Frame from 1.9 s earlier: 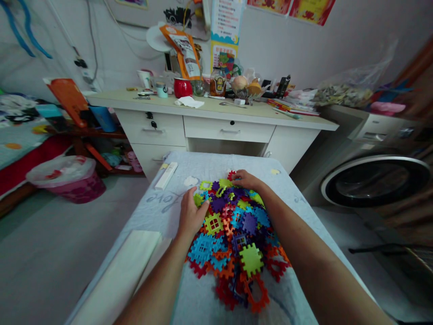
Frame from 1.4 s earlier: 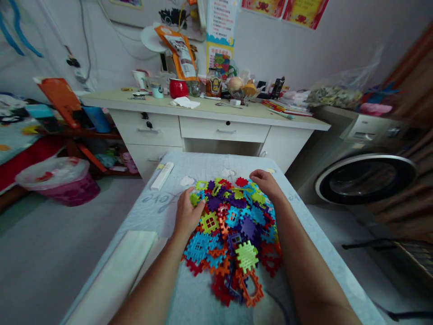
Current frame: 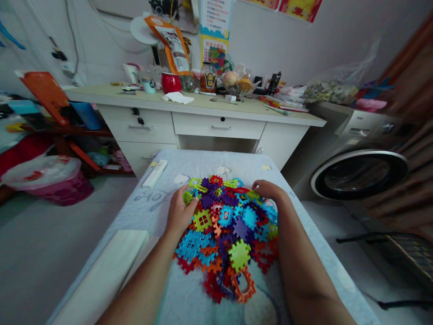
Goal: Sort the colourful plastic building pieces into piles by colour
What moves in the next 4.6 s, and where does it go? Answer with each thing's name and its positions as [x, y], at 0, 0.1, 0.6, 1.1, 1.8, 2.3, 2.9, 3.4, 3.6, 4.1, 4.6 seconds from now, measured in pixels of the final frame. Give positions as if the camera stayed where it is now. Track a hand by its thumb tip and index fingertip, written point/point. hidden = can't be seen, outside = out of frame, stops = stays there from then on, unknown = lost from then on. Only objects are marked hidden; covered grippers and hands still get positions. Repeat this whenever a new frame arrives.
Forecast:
lime green square frame piece: hidden hidden hidden hidden [244, 191] [260, 174] [256, 169] stops
right hand: [255, 194]/[251, 193] [249, 196]/[244, 195] [247, 187]/[240, 184] [243, 182]/[236, 180] [249, 199]/[247, 191] [259, 178]/[258, 172] [260, 174]/[258, 172] [263, 176]/[257, 171] [262, 176]/[258, 171] [251, 191]/[246, 188] [254, 195]/[251, 195]

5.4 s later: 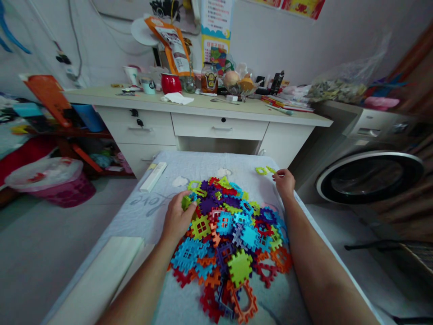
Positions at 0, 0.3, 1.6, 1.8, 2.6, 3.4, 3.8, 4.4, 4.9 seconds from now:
lime green plastic piece: hidden hidden hidden hidden [246, 194] [272, 170] [266, 170] stops

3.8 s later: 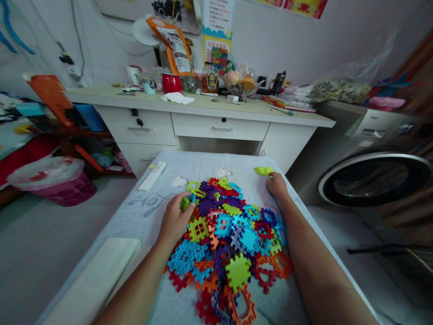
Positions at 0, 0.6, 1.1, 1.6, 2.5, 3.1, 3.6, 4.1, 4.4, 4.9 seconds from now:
light blue square frame piece: hidden hidden hidden hidden [247, 203] [255, 196] [278, 190] [276, 192] stops
light blue open frame piece: hidden hidden [289, 262] [289, 262] [289, 262] [289, 262] [289, 262] [289, 262] [289, 262] [285, 236]
right hand: [269, 180]/[268, 175] [267, 183]/[266, 175] [271, 214]/[268, 202] [257, 217]/[252, 206] [249, 212]/[244, 198] [259, 190]/[258, 187] [282, 191]/[283, 190] [275, 195]/[277, 192] [276, 196]/[277, 191] [277, 216]/[279, 214]

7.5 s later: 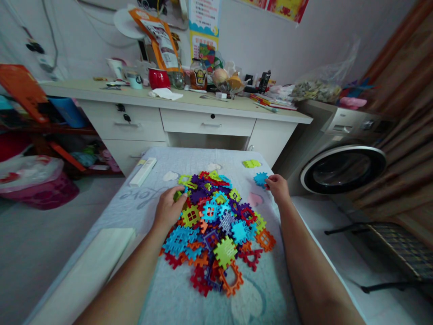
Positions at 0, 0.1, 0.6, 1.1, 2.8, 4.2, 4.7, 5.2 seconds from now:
lime green window piece: [235, 195] [235, 195] [235, 195] [236, 195] [248, 162] stops
light blue toothed piece: hidden hidden hidden hidden hidden [245, 167] [258, 180] [256, 181]
right hand: [265, 179]/[268, 179] [265, 180]/[268, 179] [250, 186]/[248, 184] [239, 198]/[241, 196] [250, 163]/[249, 159] [250, 176]/[248, 175] [264, 190]/[267, 190] [231, 183]/[230, 182]

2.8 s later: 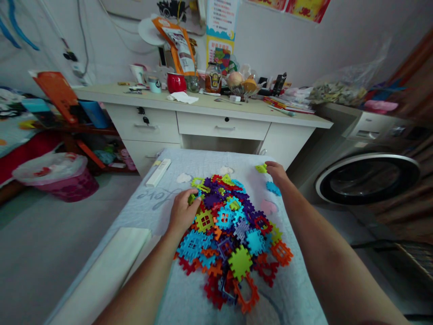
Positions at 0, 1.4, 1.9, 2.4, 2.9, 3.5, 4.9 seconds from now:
light blue toothed piece: hidden [261, 173] [273, 187] [275, 190] stops
lime green toothed piece: [227, 180] [227, 180] [227, 180] [227, 180] [228, 180] [260, 169] [263, 168]
right hand: [265, 168]/[263, 164] [265, 183]/[263, 182] [279, 198]/[282, 198] [245, 189]/[245, 188] [230, 186]/[233, 181] [259, 173]/[261, 170] [240, 182]/[239, 180]

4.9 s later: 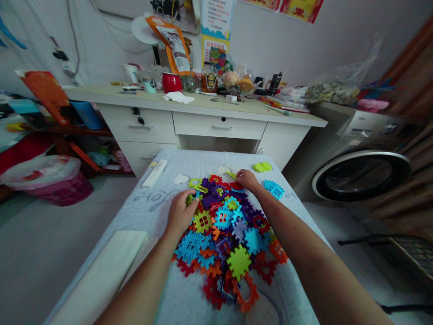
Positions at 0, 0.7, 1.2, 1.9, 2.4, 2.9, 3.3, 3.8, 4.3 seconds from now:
lime green frame piece: [231, 175] [261, 162] [260, 167] stops
red solid square piece: [237, 186] [237, 186] [237, 186] [237, 186] [237, 186] [251, 194] [293, 217] stops
right hand: [238, 181]/[237, 179] [267, 168]/[265, 166] [267, 168]/[265, 165] [233, 189]/[236, 184] [237, 191]/[239, 187] [252, 200]/[253, 193] [293, 223]/[294, 215] [293, 229]/[290, 214] [289, 225]/[291, 213]

